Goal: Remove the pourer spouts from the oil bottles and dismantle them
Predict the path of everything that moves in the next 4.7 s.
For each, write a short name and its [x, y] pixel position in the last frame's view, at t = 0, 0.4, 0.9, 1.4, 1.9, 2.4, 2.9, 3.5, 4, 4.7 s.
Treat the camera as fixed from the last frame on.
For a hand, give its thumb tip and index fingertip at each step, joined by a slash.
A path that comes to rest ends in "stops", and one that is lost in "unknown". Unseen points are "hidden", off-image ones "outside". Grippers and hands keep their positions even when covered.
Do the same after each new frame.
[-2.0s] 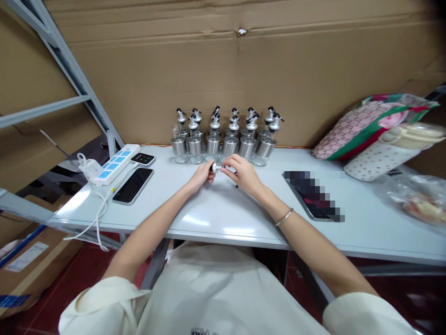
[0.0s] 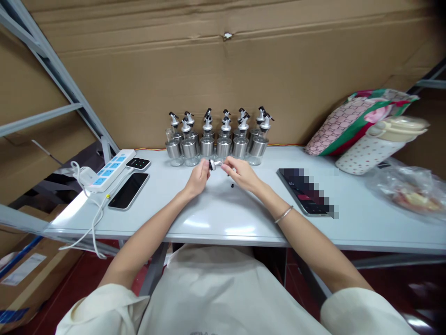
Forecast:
silver pourer spout body: [216, 165] [217, 165] [220, 163] [214, 162] [221, 159] [203, 187] stops
black round spout stopper: [210, 165] [211, 166] [213, 163] [207, 163] [200, 170] stops
left hand: [211, 161]/[209, 173] [211, 161]/[209, 171] [214, 168]/[209, 163] [204, 157]/[203, 171] [203, 170]/[200, 164] [199, 169]/[204, 162] [203, 167]/[206, 161] [201, 164]/[205, 160] [202, 164]/[203, 160] [195, 158]/[184, 143]
right hand: [221, 164]/[226, 172] [219, 161]/[222, 171] [222, 153]/[226, 171] [217, 162]/[223, 171] [225, 158]/[225, 162] [205, 187]/[206, 184] [206, 187]/[207, 184] [209, 185]/[209, 182] [198, 147]/[199, 142] [186, 124]/[189, 123]

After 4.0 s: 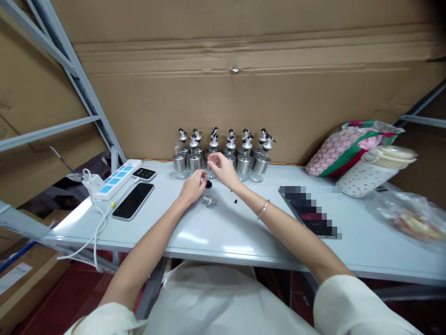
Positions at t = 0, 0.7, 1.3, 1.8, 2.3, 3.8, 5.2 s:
glass oil bottle with steel sleeve: [195, 162] [197, 160] [233, 189] [225, 188] [200, 165] stops
silver pourer spout body: [193, 142] [202, 139] [239, 146] [237, 148] [267, 133] [239, 165] [229, 181]
black round spout stopper: hidden hidden hidden hidden [265, 136] hidden [223, 181]
black spout lever: hidden [204, 132] [245, 140] [241, 150] hidden [244, 159] [235, 176]
left hand: [208, 178]/[208, 175] [202, 172]/[193, 158] [240, 209]/[235, 192] [216, 198]/[235, 201] [200, 164]/[208, 168] [202, 173]/[199, 168] [234, 189]/[225, 187]
right hand: [206, 162]/[206, 157] [197, 141]/[199, 140] [229, 148]/[232, 146] [231, 143]/[239, 140] [270, 126]/[271, 126] [241, 153]/[239, 156] [230, 178]/[233, 178]

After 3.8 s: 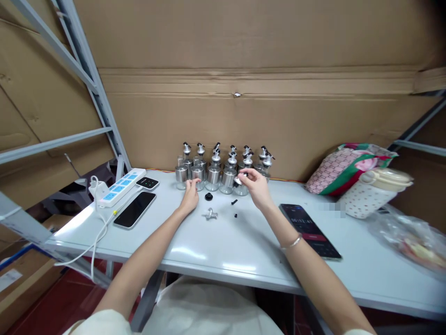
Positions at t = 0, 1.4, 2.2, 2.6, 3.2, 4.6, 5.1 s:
silver pourer spout body: [239, 180] [229, 194] [223, 197] [224, 201] [219, 193] stops
black round spout stopper: hidden [223, 195] [219, 198] [220, 203] [213, 197] [215, 199] [216, 199]
black spout lever: [244, 174] [235, 190] [231, 193] [231, 196] hidden [234, 201] hidden
left hand: [203, 185]/[201, 180] [234, 203]/[225, 200] [224, 198]/[220, 195] [225, 203]/[220, 202] [222, 195]/[215, 200] [224, 198]/[216, 202] [224, 198]/[216, 202]
right hand: [241, 168]/[239, 170] [230, 191]/[233, 192] [225, 194]/[236, 201] [223, 197]/[233, 202] [236, 187]/[237, 183] [234, 201]/[235, 196] unknown

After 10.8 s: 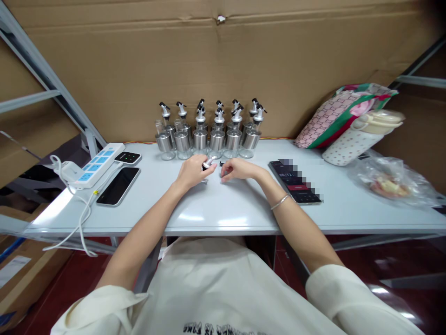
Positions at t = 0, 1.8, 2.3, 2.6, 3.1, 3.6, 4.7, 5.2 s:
right hand: [220, 177]/[220, 175] [228, 176]/[229, 175] [228, 176]/[229, 175] [228, 175]/[229, 174] [229, 174]/[230, 173] [234, 172]/[236, 171] [223, 164]/[225, 165] [210, 158]/[215, 166]

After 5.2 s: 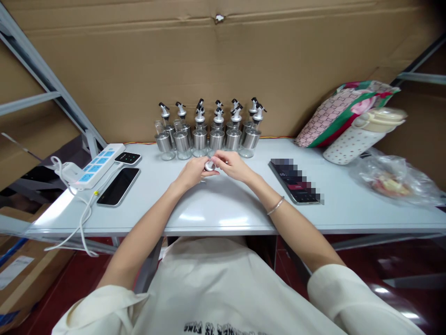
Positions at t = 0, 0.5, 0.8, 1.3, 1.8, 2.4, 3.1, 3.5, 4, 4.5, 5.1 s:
silver pourer spout body: [210, 166] [207, 162] [206, 163] [202, 157] [200, 160] [204, 163] [201, 161] [206, 163] [201, 161] [221, 149] [215, 153]
black round spout stopper: [206, 167] [203, 163] [202, 164] [198, 157] [196, 159] [199, 164] [196, 161] [200, 163] [196, 161] [186, 165] [189, 164]
left hand: [217, 172]/[210, 169] [207, 165]/[207, 165] [209, 162]/[204, 170] [198, 159]/[198, 164] [194, 155]/[194, 160] [198, 166]/[199, 170] [196, 161]/[196, 166] [197, 164]/[199, 167] [197, 157]/[197, 162] [179, 165]/[184, 158] [192, 165]/[189, 162]
right hand: [210, 158]/[215, 166] [210, 158]/[212, 163] [209, 158]/[212, 164] [203, 154]/[206, 163] [196, 164]/[195, 162] [205, 164]/[210, 166] [203, 159]/[208, 167] [202, 165]/[204, 161] [202, 160]/[208, 165] [219, 149]/[222, 150] [215, 156]/[218, 155]

